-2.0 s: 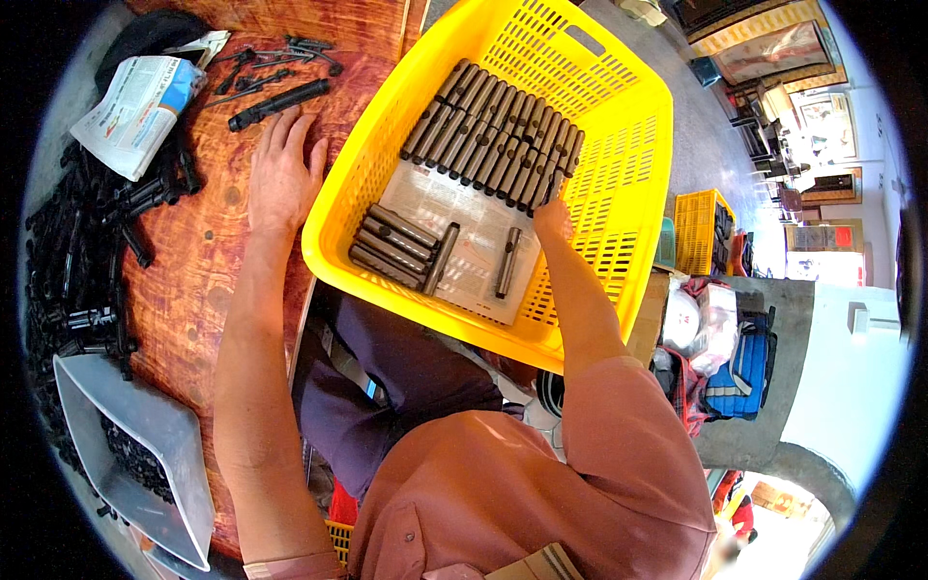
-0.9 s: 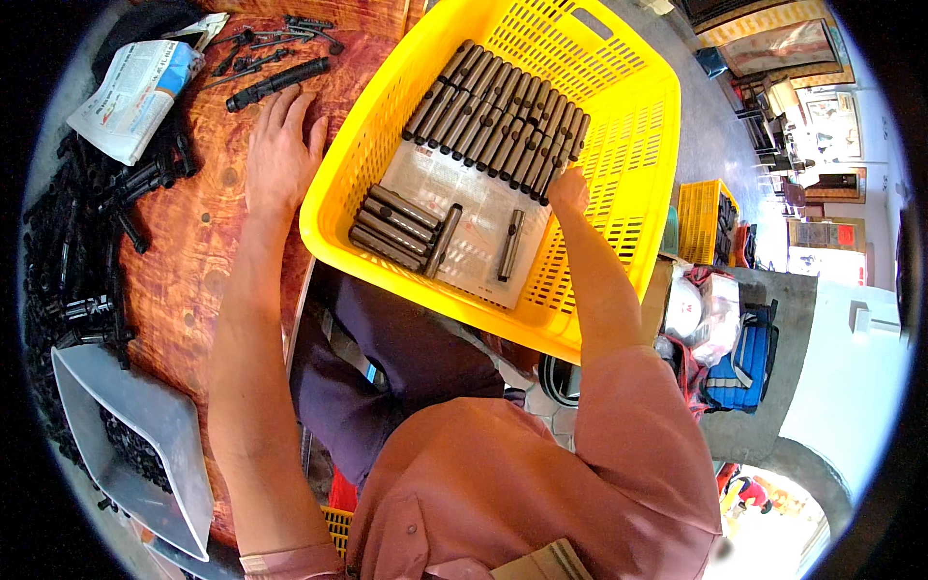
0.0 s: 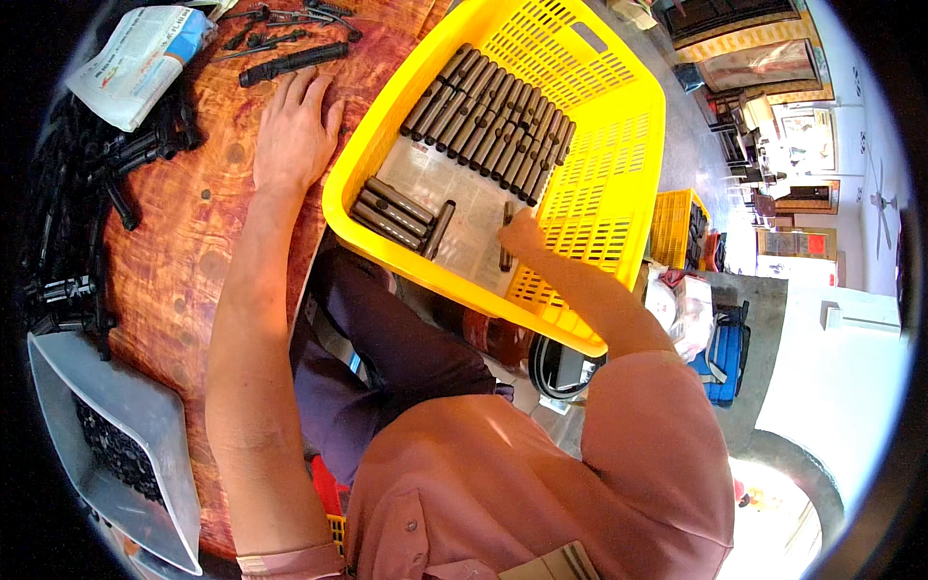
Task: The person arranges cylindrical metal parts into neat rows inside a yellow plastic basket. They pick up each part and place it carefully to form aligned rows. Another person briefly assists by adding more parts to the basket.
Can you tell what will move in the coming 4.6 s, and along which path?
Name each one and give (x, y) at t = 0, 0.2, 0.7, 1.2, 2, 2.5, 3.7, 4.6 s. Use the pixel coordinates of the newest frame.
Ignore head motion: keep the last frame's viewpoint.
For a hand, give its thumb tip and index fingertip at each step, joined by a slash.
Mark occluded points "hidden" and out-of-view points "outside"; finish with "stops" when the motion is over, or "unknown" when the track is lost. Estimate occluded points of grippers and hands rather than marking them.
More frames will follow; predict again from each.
metal cylinder with black ends: (508, 236) (538, 204) (547, 187) (550, 184) (550, 184) (550, 184) hidden hidden
right hand: (506, 227)/(522, 221) (537, 186)/(558, 175) (543, 178)/(551, 178) (574, 161)/(580, 159) (537, 216)/(538, 215) (534, 150)/(535, 148) (491, 69)/(494, 72) (490, 59)/(493, 69)

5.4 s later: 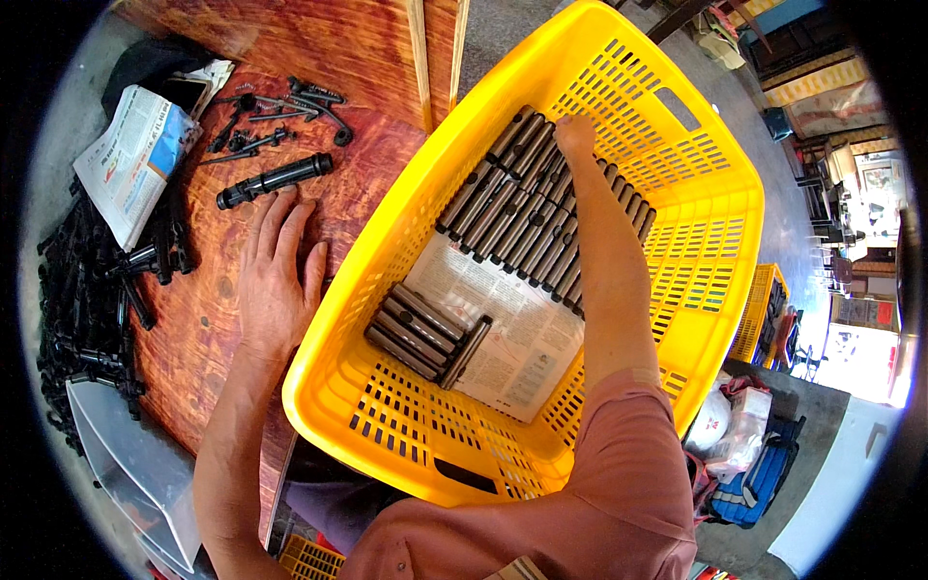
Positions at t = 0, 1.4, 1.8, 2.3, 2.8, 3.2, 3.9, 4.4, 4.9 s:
right hand: (561, 120)/(563, 132) (549, 119)/(552, 127) (554, 112)/(554, 116) (560, 114)/(555, 119) (562, 127)/(562, 119) (461, 249)/(448, 232) (476, 257)/(451, 232) (636, 194)/(642, 189) (625, 178)/(634, 180)

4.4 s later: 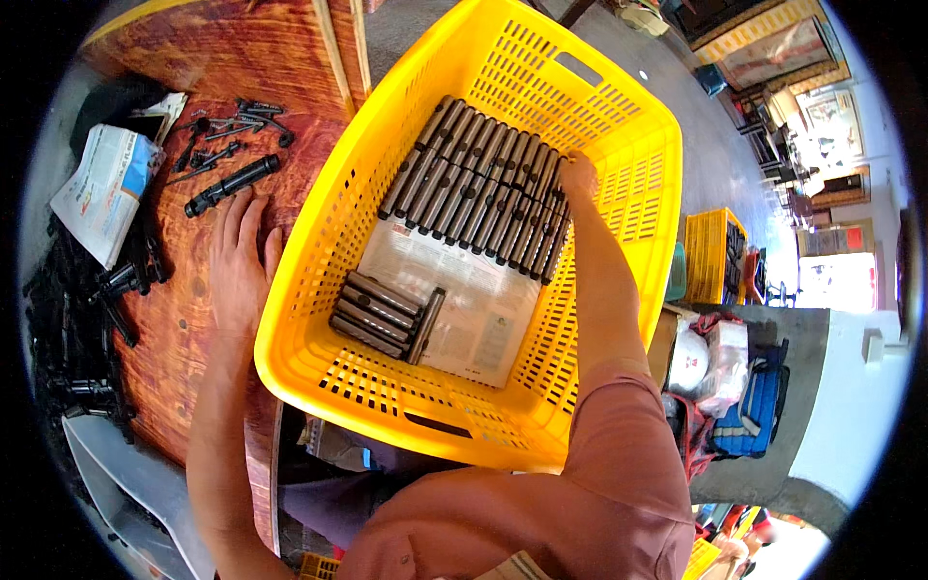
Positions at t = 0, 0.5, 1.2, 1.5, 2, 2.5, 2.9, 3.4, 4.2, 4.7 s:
right hand: (563, 158)/(569, 153) (554, 149)/(563, 149) (551, 134)/(569, 141) (561, 143)/(569, 148) (494, 304)/(501, 301) (487, 280)/(486, 254) (390, 253)/(385, 218) (417, 264)/(416, 236) (475, 279)/(481, 246) (531, 296)/(534, 286)

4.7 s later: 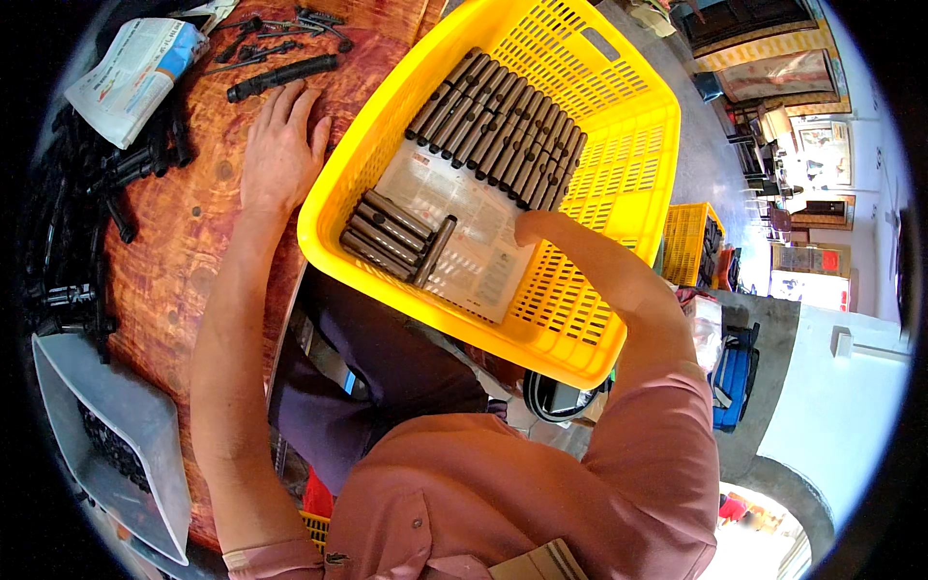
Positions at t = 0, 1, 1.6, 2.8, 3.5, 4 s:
metal cylinder with black ends: (435, 251) (435, 251) (435, 251) (453, 251) (431, 195) (472, 222)
right hand: (529, 245)/(531, 238) (457, 205)/(459, 179) (506, 231)/(504, 225) (471, 234)/(466, 228) (429, 216)/(440, 222) (477, 215)/(476, 210)

